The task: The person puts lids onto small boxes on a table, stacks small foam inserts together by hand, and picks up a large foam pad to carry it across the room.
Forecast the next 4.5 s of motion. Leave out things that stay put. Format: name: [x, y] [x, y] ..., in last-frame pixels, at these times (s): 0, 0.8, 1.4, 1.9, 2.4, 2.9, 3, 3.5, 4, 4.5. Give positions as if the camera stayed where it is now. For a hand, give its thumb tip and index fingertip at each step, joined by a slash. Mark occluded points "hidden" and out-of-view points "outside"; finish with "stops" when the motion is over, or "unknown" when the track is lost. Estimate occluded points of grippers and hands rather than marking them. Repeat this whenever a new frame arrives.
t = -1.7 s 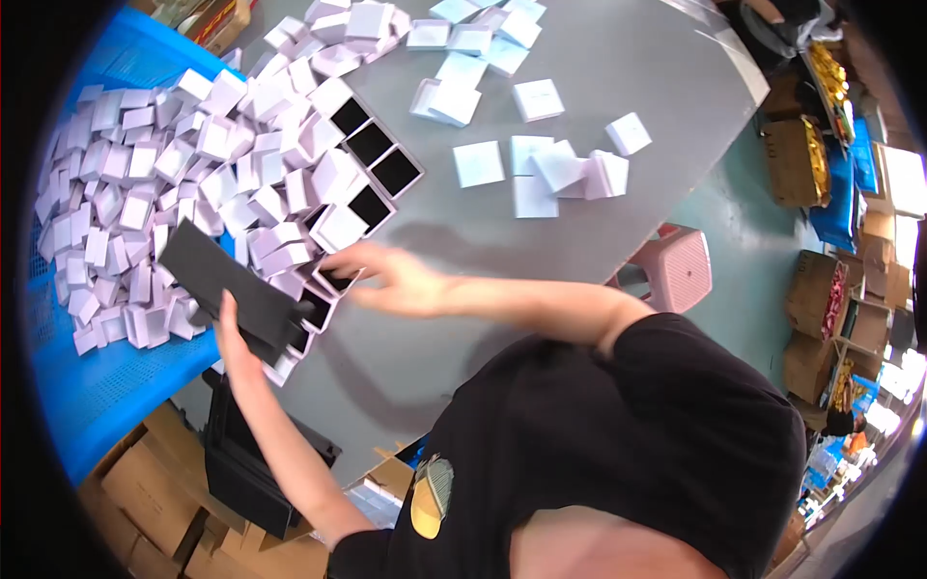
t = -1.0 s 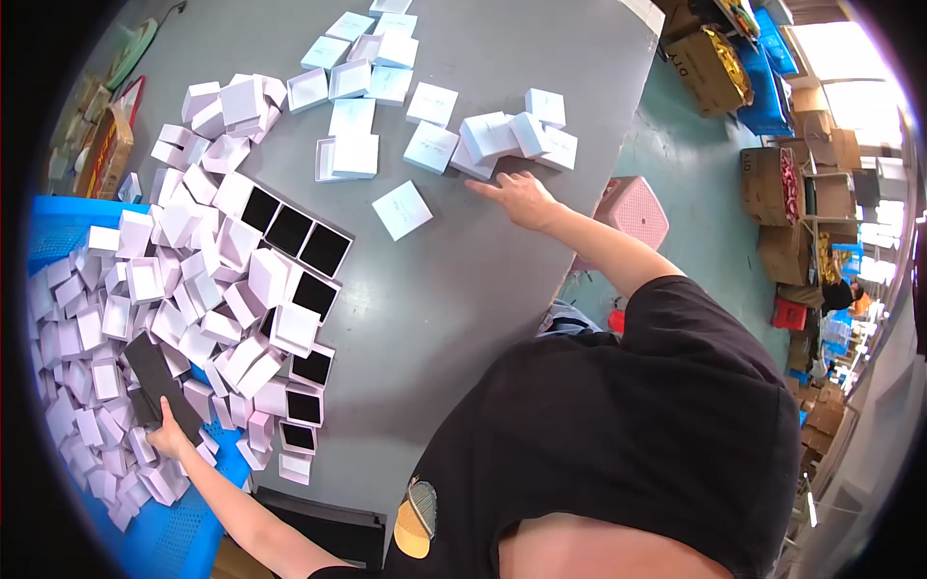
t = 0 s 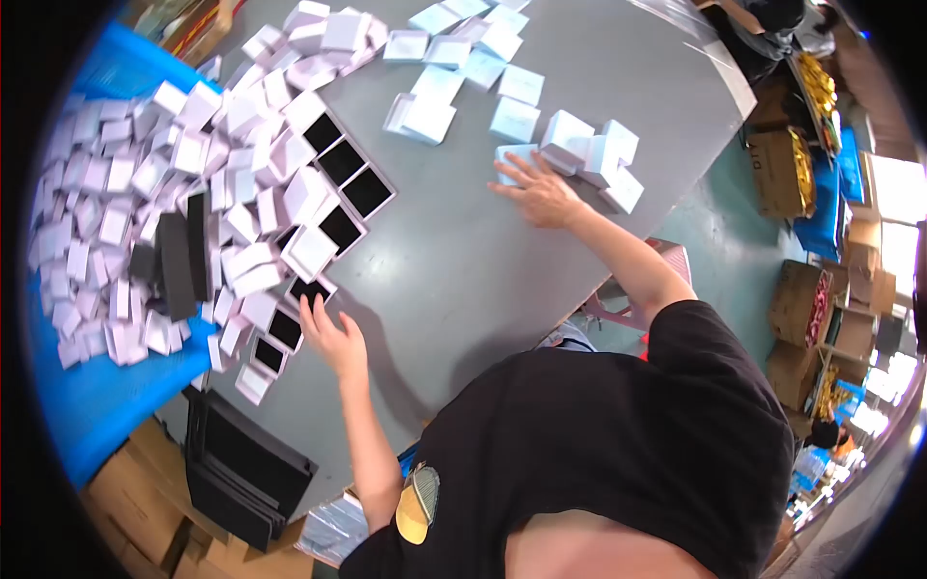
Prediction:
closed pale blue box: [516, 164] [521, 169] [521, 169] [521, 169] [521, 169] [521, 169] [521, 169] [521, 169] [521, 169] [576, 146]
closed pale blue box: [618, 140] [618, 140] [618, 140] [618, 140] [633, 109] [651, 81] stops
closed pale blue box: [621, 190] [621, 190] [621, 190] [666, 136] [672, 104] stops
closed pale blue box: [568, 136] [568, 136] [568, 136] [568, 136] [568, 136] [568, 136] [568, 136] [565, 135] [616, 61] [616, 61]
closed pale blue box: [600, 159] [609, 163] [642, 144] stops
closed pale blue box: [558, 159] [558, 159] [558, 159] [558, 159] [558, 159] [558, 159] [558, 159] [558, 159] [569, 142] [615, 85]
closed pale blue box: hidden [606, 139] [606, 139] [606, 139] [606, 139] [638, 114] [650, 114] stops
box base with black insert: [366, 191] [387, 193] [393, 208] stops
left hand: [340, 315]/[318, 294] [405, 241]/[388, 207] [404, 256]/[392, 220] unknown
right hand: [521, 203]/[494, 184] [627, 181]/[623, 171] [624, 193]/[620, 186] [657, 172]/[656, 165] [637, 135]/[623, 120] [635, 152]/[625, 130] [627, 171]/[616, 150] [574, 156]/[569, 111] [574, 166]/[569, 143] [570, 191]/[563, 162]

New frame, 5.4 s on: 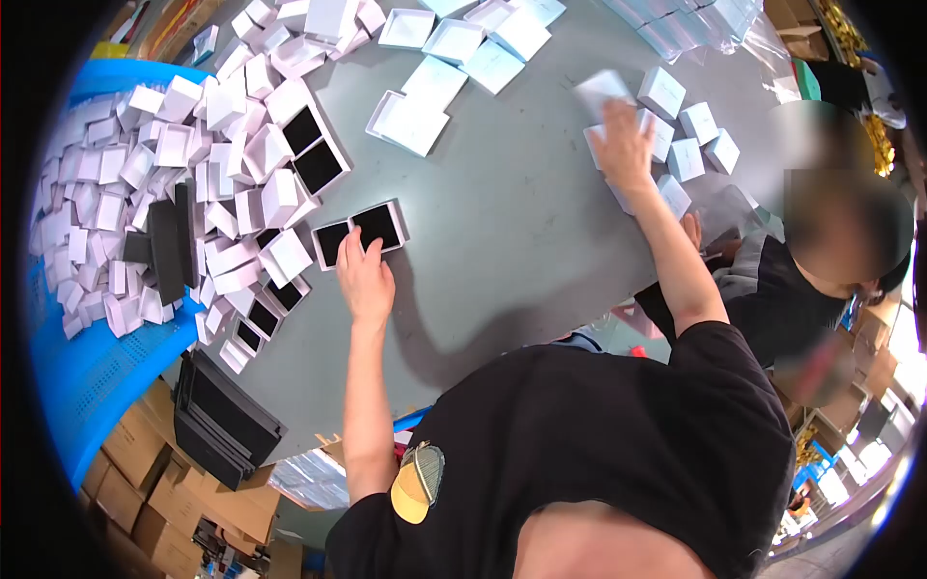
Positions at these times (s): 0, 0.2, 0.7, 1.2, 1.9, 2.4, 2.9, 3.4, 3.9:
closed pale blue box: [603, 94] [620, 76] stops
box base with black insert: [378, 227] [385, 229] [465, 229] [464, 236] hidden hidden hidden hidden hidden
box base with black insert: [335, 243] [340, 243] [343, 244] [343, 244] [345, 241] [422, 235] [417, 244] hidden hidden
empty white box base: [285, 256] [285, 256] [285, 256] [285, 256] [285, 256] [285, 256] [285, 256] [287, 250] [400, 241]
pale blue box lid: [414, 126] [414, 126] [471, 192] [468, 226] [585, 163] stops
pale blue box lid: [385, 116] [385, 116] [385, 116] [385, 116] [385, 116] [416, 202] [403, 240] [485, 194] [483, 196]
pale blue box lid: [435, 84] [435, 84] [435, 84] [435, 84] [435, 84] [435, 84] [435, 84] [435, 84] [406, 166]
left hand: [380, 266]/[375, 236] [381, 262]/[373, 211] [465, 247]/[430, 199] [469, 245]/[435, 199] [330, 260]/[334, 217] [429, 245]/[379, 206] [433, 247]/[385, 207] [299, 284]/[284, 267] [400, 262]/[375, 221]
right hand: [587, 134]/[590, 101] [496, 121]/[464, 103] [484, 223]/[459, 167] [493, 247]/[456, 227] [442, 156]/[428, 141] [410, 176]/[407, 174] [420, 248]/[396, 211] [506, 170]/[486, 140] [414, 185]/[386, 148]

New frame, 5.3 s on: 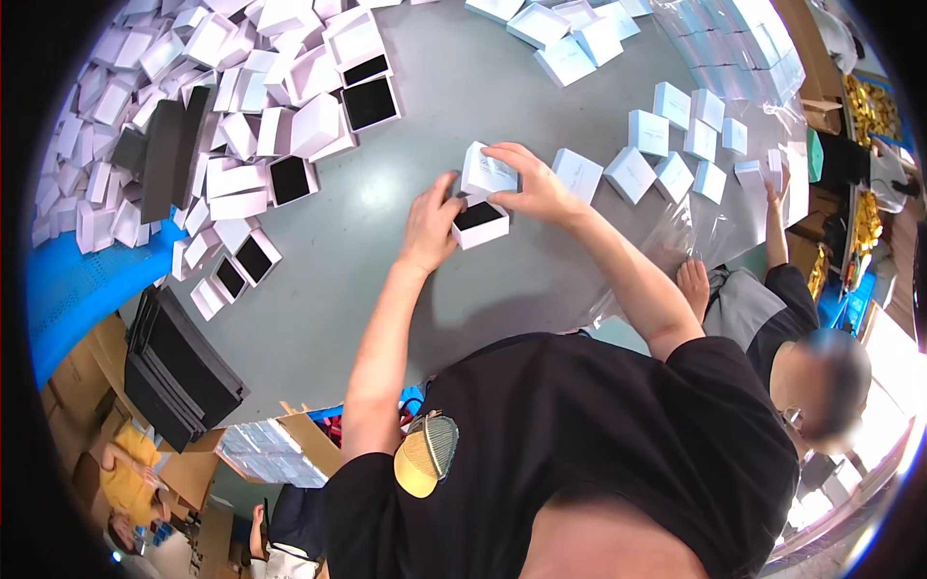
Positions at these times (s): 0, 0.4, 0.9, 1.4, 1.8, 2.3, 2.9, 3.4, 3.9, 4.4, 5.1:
box base with black insert: [479, 221] [463, 194] [458, 193] [464, 196] hidden hidden hidden hidden hidden hidden hidden
box base with black insert: [255, 258] [255, 258] [255, 258] [255, 258] [255, 258] [279, 258] [409, 199] [409, 202] [420, 195] [414, 197] hidden
pale blue box lid: [488, 171] [505, 160] [467, 182] [471, 192] [481, 184] [539, 205] stops
pale blue box lid: [563, 61] [563, 61] [563, 61] [563, 61] [563, 61] [546, 72] [416, 176] [419, 191] [419, 171] [421, 186] [517, 160]
left hand: [459, 217]/[460, 203] [448, 228]/[448, 190] [456, 215]/[427, 148] [464, 218]/[450, 154] [394, 213]/[378, 177] [294, 280]/[289, 277] [427, 209]/[372, 160] [427, 208]/[386, 160] [427, 205]/[389, 157] [429, 201]/[384, 156] [333, 212]/[301, 199]
right hand: [496, 197]/[485, 152] [507, 191]/[499, 141] [481, 209]/[455, 174] [493, 217]/[465, 190] [506, 207]/[481, 182] [557, 86]/[539, 63] [432, 201]/[404, 154] [447, 206]/[410, 192] [449, 187]/[403, 165] [453, 194]/[412, 188] [532, 186]/[516, 156]

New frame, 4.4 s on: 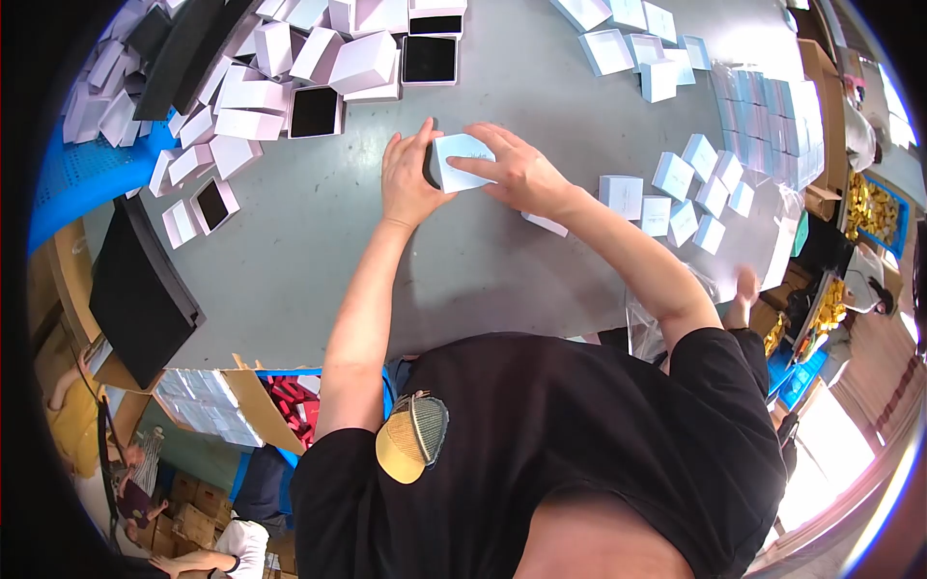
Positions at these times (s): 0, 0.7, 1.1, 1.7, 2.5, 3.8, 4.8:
box base with black insert: [314, 111] [314, 111] [316, 111] [413, 184] [441, 181] [457, 182] [461, 183]
pale blue box lid: [463, 162] [556, 165] [585, 159] stops
pale blue box lid: [605, 52] [605, 52] [570, 55] [510, 120] [458, 174] [467, 179] [470, 179]
left hand: [458, 179]/[432, 119] [357, 162]/[326, 137] [349, 134]/[314, 132] [408, 211]/[379, 158] [450, 197]/[430, 133] [440, 199]/[434, 180] [447, 200]/[438, 177]
right hand: [492, 180]/[457, 162] [565, 195]/[561, 162] [566, 89]/[566, 74] [515, 145]/[513, 102] [480, 199]/[450, 156] [480, 207]/[451, 168] [483, 206]/[452, 169]

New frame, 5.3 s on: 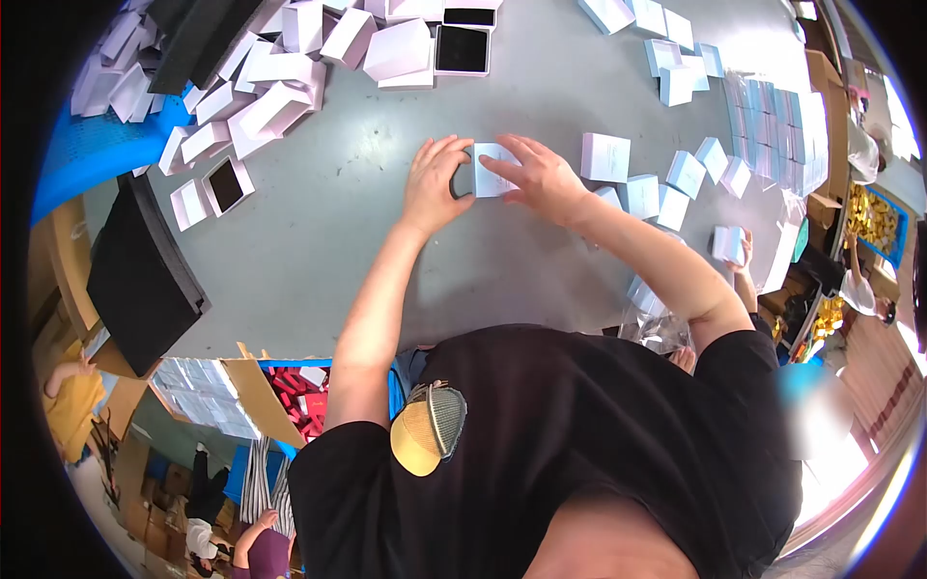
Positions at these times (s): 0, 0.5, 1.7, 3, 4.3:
box base with black insert: [462, 49] [462, 49] [457, 156] hidden hidden
box base with black insert: [226, 185] [226, 185] [226, 185] [228, 185] [431, 151]
pale blue box lid: [497, 169] [560, 173] hidden hidden hidden
pale blue box lid: [675, 85] [675, 85] [481, 139] [529, 183] [559, 205]
pale blue box lid: [662, 56] [662, 56] [662, 56] [662, 56] [487, 107]
left hand: [470, 193]/[469, 160] [459, 131]/[459, 91] [452, 180]/[442, 154] [251, 191]/[211, 201] [425, 181]/[378, 130]
right hand: [509, 195]/[482, 158] [566, 193]/[559, 159] [503, 165]/[484, 113] [539, 209]/[527, 170] [502, 136]/[487, 79]

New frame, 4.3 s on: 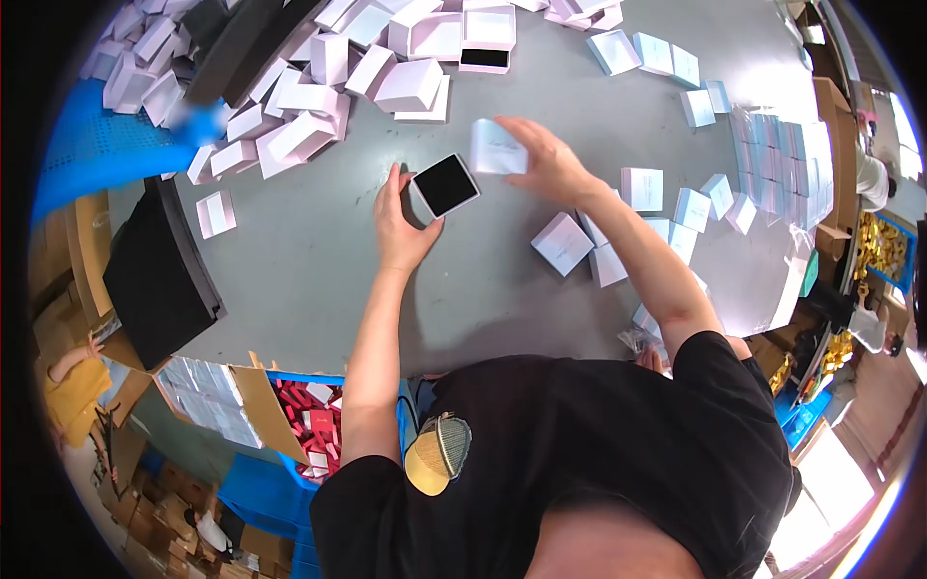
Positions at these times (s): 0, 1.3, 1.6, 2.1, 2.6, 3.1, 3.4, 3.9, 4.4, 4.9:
box base with black insert: [484, 58] [484, 58] [484, 58] [484, 58] [490, 55] [485, 96] [494, 163] [477, 182] [471, 184] hidden
pale blue box lid: [498, 148] [452, 185] [454, 189] [538, 210] [538, 231] stops
pale blue box lid: [698, 107] [698, 107] [698, 107] [698, 107] [698, 107] [708, 111] [676, 115] [496, 163] [487, 180] [498, 173]
left hand: [438, 215]/[396, 164] [447, 214]/[427, 170] [450, 215]/[426, 171] [438, 214]/[427, 190] [480, 101]/[481, 59] [476, 124]/[476, 118] [486, 186]/[481, 184] [487, 200]/[462, 138] [482, 202]/[464, 142] [467, 204]/[454, 164]
right hand: [511, 176]/[499, 120] [473, 203]/[434, 177] [476, 218]/[439, 181] [557, 248]/[543, 205] [634, 110]/[642, 90] [684, 91]/[688, 80] [669, 122]/[687, 110] [509, 195]/[499, 135] [509, 206]/[486, 160] [511, 206]/[500, 155]

